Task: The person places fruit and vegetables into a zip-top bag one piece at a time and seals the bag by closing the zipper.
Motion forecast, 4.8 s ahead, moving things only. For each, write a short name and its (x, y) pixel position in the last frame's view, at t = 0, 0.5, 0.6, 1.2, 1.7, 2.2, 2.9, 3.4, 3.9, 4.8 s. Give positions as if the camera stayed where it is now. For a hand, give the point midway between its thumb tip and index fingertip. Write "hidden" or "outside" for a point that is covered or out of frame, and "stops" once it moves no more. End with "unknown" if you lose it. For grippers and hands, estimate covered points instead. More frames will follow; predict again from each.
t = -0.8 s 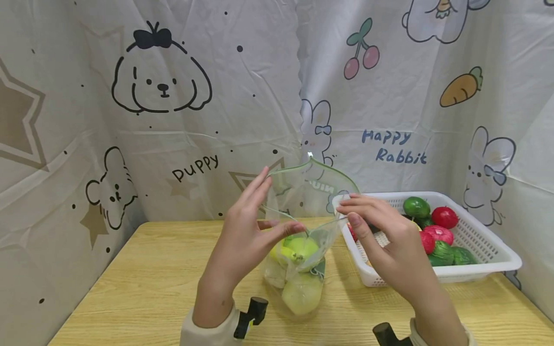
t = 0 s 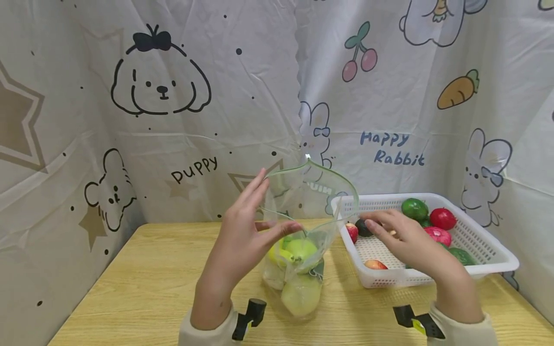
orange-red apple: (375, 266) (372, 263) (372, 262) (370, 259) (368, 255) (369, 261) (369, 259) (371, 254) (385, 195) (298, 232)
left hand: (280, 198) (279, 198) (278, 198) (279, 197) (281, 198) (279, 197) (282, 220) (275, 225) stops
right hand: (353, 221) (343, 244) (343, 243) (352, 243) (354, 251) (358, 257) (358, 259) (357, 248) (375, 190) (339, 211)

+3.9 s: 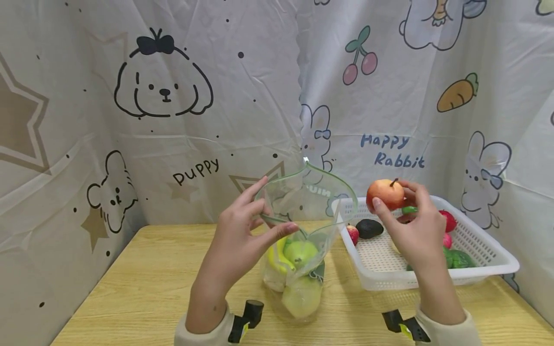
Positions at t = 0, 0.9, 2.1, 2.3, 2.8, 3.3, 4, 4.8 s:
orange-red apple: (385, 196) (301, 232) stops
red pomegranate with yellowish end: (421, 245) (421, 245) (421, 245) (421, 245) (420, 240) (420, 240) (402, 208) (359, 198)
right hand: (376, 192) (340, 212) (402, 195) (404, 205) (407, 241) (408, 240) (388, 202) (351, 200)

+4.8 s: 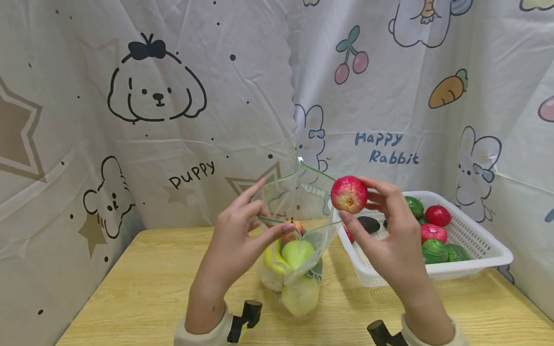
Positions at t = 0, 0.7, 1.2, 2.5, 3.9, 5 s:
red pomegranate with yellowish end: (349, 195) (338, 198) (282, 241) stops
smooth dark green avocado: (415, 259) (415, 259) (415, 259) hidden (402, 260) (373, 253)
right hand: (343, 198) (333, 201) (332, 201) (371, 187) (391, 254) (357, 245)

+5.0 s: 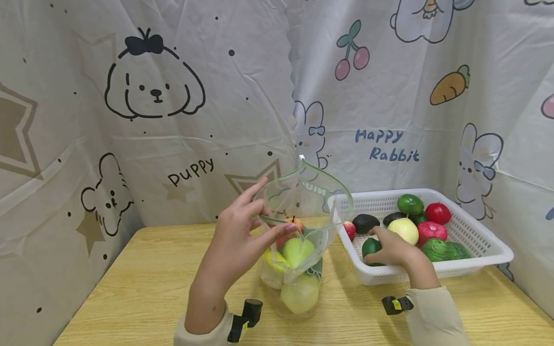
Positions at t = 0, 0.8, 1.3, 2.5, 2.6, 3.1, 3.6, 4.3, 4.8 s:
smooth dark green avocado: (373, 251) (382, 188) (385, 184) (345, 197) (345, 197) (344, 196) (344, 195) (294, 280) (294, 280)
right hand: (357, 243) (372, 187) (377, 190) (337, 205) (337, 204) (337, 202) (336, 201) (338, 199) (347, 197)

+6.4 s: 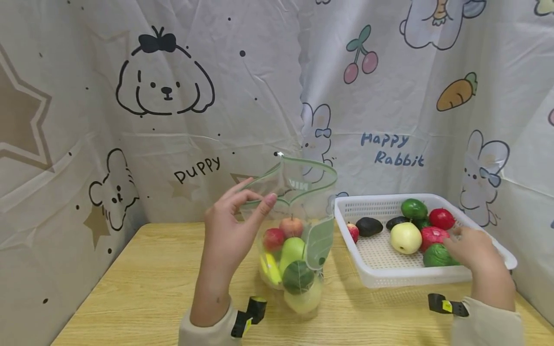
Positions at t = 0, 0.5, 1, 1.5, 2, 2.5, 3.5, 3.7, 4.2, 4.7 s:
clear zip-top bag with green zipper: (292, 235) (295, 235) (296, 236) (298, 237) (309, 238) (315, 239) (316, 239) (315, 240) (307, 237) (305, 237)
wrinkled green avocado: (438, 256) (391, 263) (377, 259) (382, 243) (400, 185) (375, 193) (322, 255) stops
left hand: (267, 202) (269, 203) (269, 204) (273, 205) (299, 227) (311, 239) (311, 238) (308, 234) (291, 211) (283, 207)
right hand: (434, 235) (388, 252) (356, 254) (362, 231) (388, 184) (368, 200) (365, 198) (372, 194) (393, 185) (395, 231)

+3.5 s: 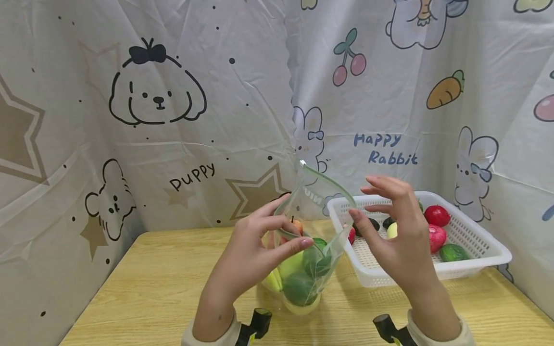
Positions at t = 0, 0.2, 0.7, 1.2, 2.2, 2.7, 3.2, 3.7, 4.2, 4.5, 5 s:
pale yellow pear: (395, 233) (395, 233) (395, 233) (398, 236) (396, 249) (396, 252) (395, 251) (390, 203) (371, 194) (356, 197) (353, 198)
left hand: (300, 239) (298, 235) (280, 214) (273, 210) (276, 207) (278, 207) (278, 207) (282, 210) (283, 213) (285, 213) (288, 212)
right hand: (352, 197) (359, 194) (382, 183) (390, 230) (377, 239) (376, 250) (376, 246) (372, 195) (362, 197) (345, 204) (340, 205)

